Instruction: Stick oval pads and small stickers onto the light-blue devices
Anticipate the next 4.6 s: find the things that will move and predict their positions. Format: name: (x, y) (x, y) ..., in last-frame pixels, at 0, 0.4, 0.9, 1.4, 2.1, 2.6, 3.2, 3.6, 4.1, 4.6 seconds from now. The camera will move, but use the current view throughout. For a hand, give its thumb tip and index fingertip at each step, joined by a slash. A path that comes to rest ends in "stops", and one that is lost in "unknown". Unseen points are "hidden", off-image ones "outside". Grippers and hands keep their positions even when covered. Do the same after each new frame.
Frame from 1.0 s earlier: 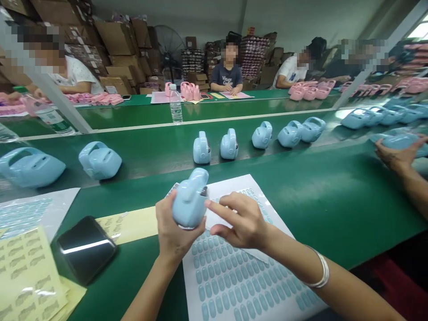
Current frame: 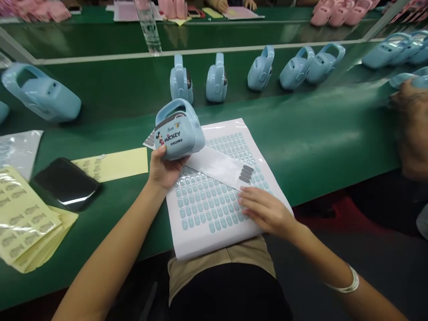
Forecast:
light-blue Mickey device with handle: (179, 132) (177, 134) (175, 134) (169, 132) (156, 133) (157, 132) (157, 132) (158, 128) (139, 128) (145, 122)
gray oval pad: (248, 169) (248, 163) (249, 156) (249, 146) (161, 127) (162, 126) (165, 130) (155, 131) (142, 131) hidden
left hand: (167, 144)/(170, 135) (160, 143)/(167, 138) (163, 142)/(167, 140) (155, 140)/(162, 137) (143, 142)/(158, 138) (142, 142)/(161, 136) (139, 142)/(156, 136) (141, 143)/(157, 133) (115, 134)/(150, 132) (141, 133)/(144, 126)
right hand: (245, 207)/(237, 200) (250, 172)/(237, 171) (248, 169)/(242, 175) (247, 156)/(250, 161) (166, 124)/(171, 132) (167, 123)/(171, 130) (166, 128)/(186, 132) (149, 136)/(144, 102) (147, 71)/(143, 83) (222, 179)/(205, 172)

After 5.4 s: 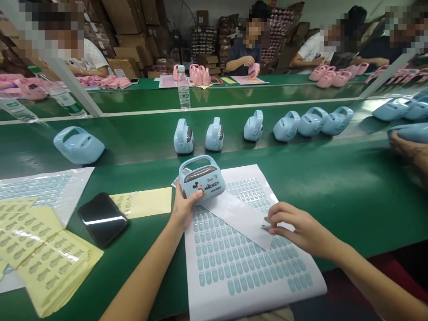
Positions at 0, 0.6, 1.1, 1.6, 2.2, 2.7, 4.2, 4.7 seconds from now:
light-blue Mickey device with handle: (201, 179) (176, 178) (175, 178) (176, 178) (177, 176) (161, 175) (116, 175) (118, 178)
gray oval pad: hidden (177, 169) (179, 169) (182, 170) (185, 171) (168, 168) (128, 183) (125, 189)
gray oval pad: (268, 220) (180, 196) (179, 196) (181, 197) (184, 195) (168, 194) hidden hidden
left hand: (202, 190)/(190, 177) (163, 186)/(182, 177) (163, 187)/(180, 177) (163, 187)/(179, 179) (161, 185)/(184, 175) (147, 185)/(171, 169) (106, 188)/(128, 172) (111, 188)/(127, 171)
right hand: (269, 226)/(271, 232) (187, 192)/(191, 197) (184, 193)/(190, 197) (187, 193)/(189, 195) (189, 192)/(203, 183) (160, 200)/(171, 157) (134, 195)/(94, 162) (135, 199)/(96, 171)

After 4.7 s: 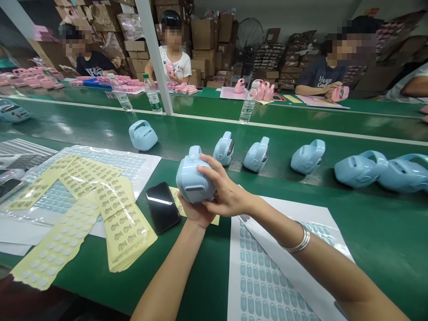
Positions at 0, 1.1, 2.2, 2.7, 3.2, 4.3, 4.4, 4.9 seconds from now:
light-blue Mickey device with handle: (195, 177) (247, 186) (244, 190) (183, 158) hidden (171, 136) stops
light-blue Mickey device with handle: (223, 149) (223, 149) (223, 149) (223, 149) (223, 149) (220, 182) (222, 184) (219, 182)
gray oval pad: (195, 187) (239, 175) (233, 174) (174, 152) hidden hidden hidden hidden
left hand: (184, 182)/(200, 171) (240, 204)/(238, 182) (232, 195)/(231, 181) (183, 182)/(196, 175) (231, 204)/(237, 192) (228, 200)/(208, 175) (225, 196)/(217, 179) (227, 191)/(240, 182)
right hand: (205, 202)/(191, 168) (260, 183)/(249, 160) (237, 177)/(242, 160) (174, 133)/(175, 124) unknown

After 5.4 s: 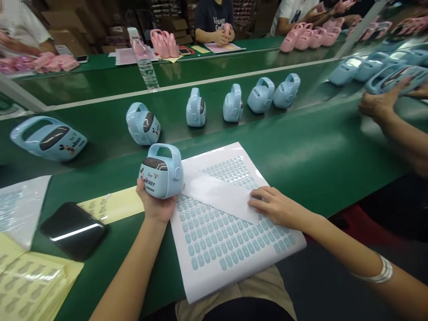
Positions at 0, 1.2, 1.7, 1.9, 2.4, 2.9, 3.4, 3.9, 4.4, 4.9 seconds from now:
light-blue Mickey device with handle: (162, 171) (191, 179) (161, 171) (146, 174) (148, 173) (147, 174) (148, 173) (144, 173) (147, 176) (154, 168)
gray oval pad: hidden hidden (168, 167) (143, 170) (123, 175) (124, 175) (126, 174) (130, 174) (127, 182) (161, 170)
left hand: (138, 175)/(160, 165) (164, 196)/(164, 196) (123, 189)/(160, 178) (118, 187)/(147, 173) (118, 187)/(143, 177) (118, 187)/(145, 176) (121, 187)/(145, 176) (112, 187)/(141, 176) (109, 192)/(151, 179) (125, 180)/(151, 170)

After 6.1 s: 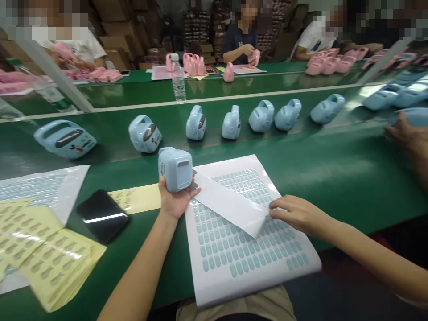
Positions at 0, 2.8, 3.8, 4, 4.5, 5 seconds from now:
light-blue Mickey device with handle: (176, 169) (204, 181) (138, 173) (142, 173) (145, 173) (147, 174)
gray oval pad: (183, 163) (211, 184) (128, 166) (136, 165) (141, 166) (145, 165)
gray oval pad: (270, 211) (269, 210) (155, 183) (154, 184) (156, 185) (157, 185)
left hand: (161, 173)/(182, 170) (185, 184)/(208, 186) (127, 182)/(153, 165) (133, 185)/(152, 169) (135, 185)/(153, 170) (134, 188)/(156, 171)
right hand: (279, 208)/(269, 217) (273, 211)/(266, 214) (160, 179)/(160, 180) (156, 180)/(157, 182) (158, 181)/(159, 183) (161, 179)/(162, 182)

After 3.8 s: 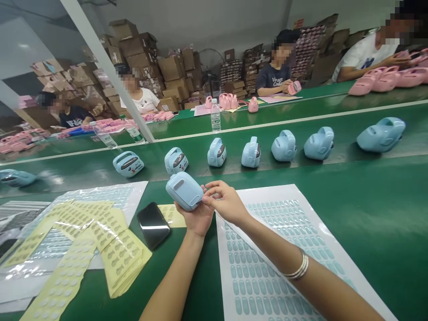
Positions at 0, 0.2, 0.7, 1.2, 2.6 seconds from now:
gray oval pad: (179, 185) (183, 184) (187, 185) (190, 185) (183, 189)
right hand: (202, 198)/(203, 200) (198, 198)/(199, 201) (199, 200)/(200, 201) (202, 198)/(203, 201) (204, 198)/(199, 186)

